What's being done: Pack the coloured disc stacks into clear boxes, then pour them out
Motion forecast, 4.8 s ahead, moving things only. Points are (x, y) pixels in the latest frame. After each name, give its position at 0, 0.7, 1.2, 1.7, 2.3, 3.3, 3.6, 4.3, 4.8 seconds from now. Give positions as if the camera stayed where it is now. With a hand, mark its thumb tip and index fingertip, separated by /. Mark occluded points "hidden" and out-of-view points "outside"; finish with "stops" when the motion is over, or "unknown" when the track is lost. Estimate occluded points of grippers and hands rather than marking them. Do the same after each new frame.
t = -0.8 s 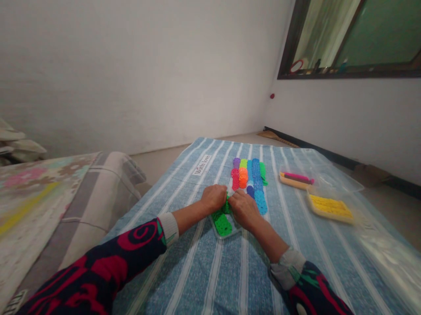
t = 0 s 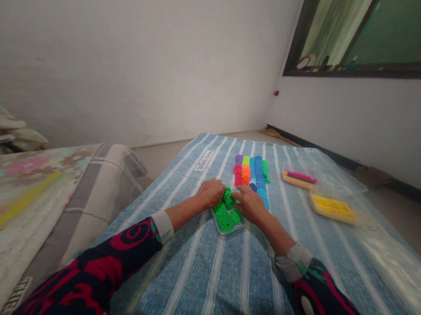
left hand: (223, 192)/(222, 194) (224, 194)/(222, 194) (227, 196)/(225, 197) (230, 206)/(229, 206) (218, 192)/(221, 192) (220, 194)/(226, 194) (217, 191)/(221, 188) (221, 199)/(223, 192) (226, 206)/(228, 190)
right hand: (237, 205)/(232, 198) (238, 206)/(235, 199) (238, 224)/(239, 211) (241, 221)/(240, 213) (239, 212)/(239, 207) (238, 209)/(237, 204) stops

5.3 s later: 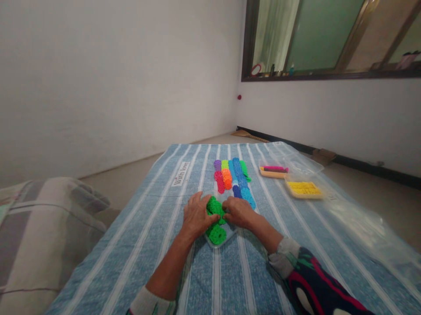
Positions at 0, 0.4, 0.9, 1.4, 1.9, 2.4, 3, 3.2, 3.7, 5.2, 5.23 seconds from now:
right hand: (225, 216)/(224, 212) (225, 215)/(224, 211) (224, 215)/(223, 211) (220, 215)/(222, 212) (220, 214)/(220, 209) (250, 185)/(247, 182) (250, 182)/(245, 174) (249, 181)/(242, 173) (249, 179)/(244, 175) (253, 177)/(249, 177) (254, 178)/(249, 177)

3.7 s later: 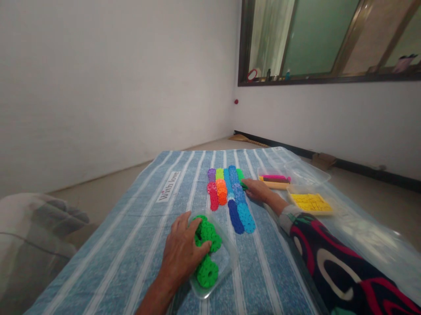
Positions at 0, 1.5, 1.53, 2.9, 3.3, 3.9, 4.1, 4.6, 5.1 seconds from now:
small stack of green discs: (244, 186) (247, 188) (247, 188) (220, 255) (221, 263) (220, 266) (223, 264) (221, 258) (220, 251)
left hand: (205, 242)/(201, 222) (208, 242)/(203, 221) (208, 242)/(203, 221) (213, 237)/(206, 226) (212, 240)/(206, 225) (213, 240)/(207, 224) (213, 240)/(206, 224) (213, 239)/(206, 224) (209, 237)/(205, 224)
right hand: (248, 191)/(243, 186) (253, 189)/(248, 189) (253, 190)/(248, 189) (226, 245)/(220, 245) (228, 252)/(226, 251) (225, 256)/(226, 257) (225, 252)/(227, 252) (223, 243)/(227, 246) (225, 237)/(228, 240)

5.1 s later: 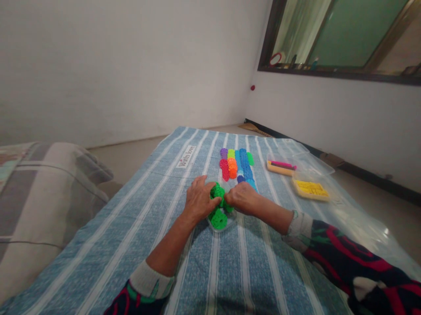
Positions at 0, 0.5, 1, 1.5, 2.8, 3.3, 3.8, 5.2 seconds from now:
left hand: (218, 198)/(215, 188) (218, 196)/(216, 191) (218, 194)/(214, 192) (216, 194)/(214, 190) (221, 204)/(222, 198) (219, 208)/(222, 200) (219, 208)/(223, 200) (224, 206)/(224, 199)
right hand: (232, 199)/(233, 202) (233, 199)/(231, 196) (232, 198)/(231, 195) (232, 200)/(231, 195) (249, 168)/(248, 166) (248, 162)/(246, 160) stops

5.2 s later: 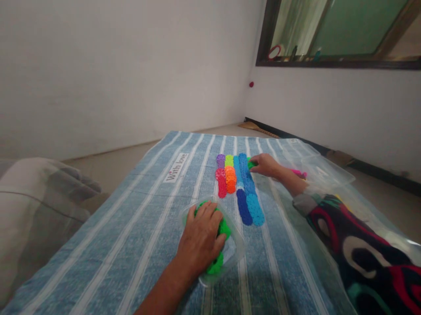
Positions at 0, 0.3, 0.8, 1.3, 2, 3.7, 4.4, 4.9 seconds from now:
small stack of green discs: (251, 164) (238, 222) (230, 244) (232, 246) (231, 246) hidden hidden hidden
left hand: (221, 235)/(222, 224) (224, 233)/(223, 223) (226, 229)/(224, 224) (224, 234)/(224, 224) (219, 238)/(224, 223) (210, 257)/(220, 240) (217, 243)/(215, 240) (215, 261)/(224, 243)
right hand: (252, 171)/(250, 170) (242, 230)/(239, 229) (236, 248)/(227, 247) (239, 240)/(232, 240) (248, 219)/(244, 220) (252, 168)/(247, 163) (251, 165)/(249, 162) (255, 167)/(255, 164)

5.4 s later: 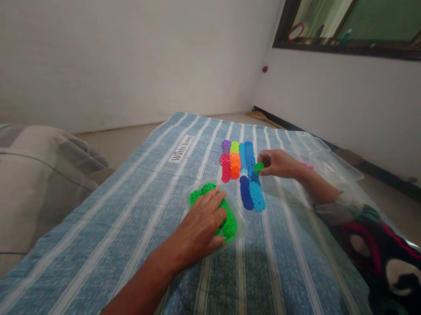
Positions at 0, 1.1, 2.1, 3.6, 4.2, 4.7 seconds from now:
small stack of green discs: (259, 167) (236, 228) (236, 230) (232, 232) (232, 231) (230, 241)
left hand: (219, 238)/(223, 227) (227, 229)/(228, 214) (226, 226)/(222, 211) (208, 219)/(211, 209) stops
right hand: (261, 173)/(261, 167) (248, 228)/(244, 224) (247, 229)/(240, 223) (246, 229)/(238, 223) (244, 229)/(238, 223) (236, 239)/(232, 229)

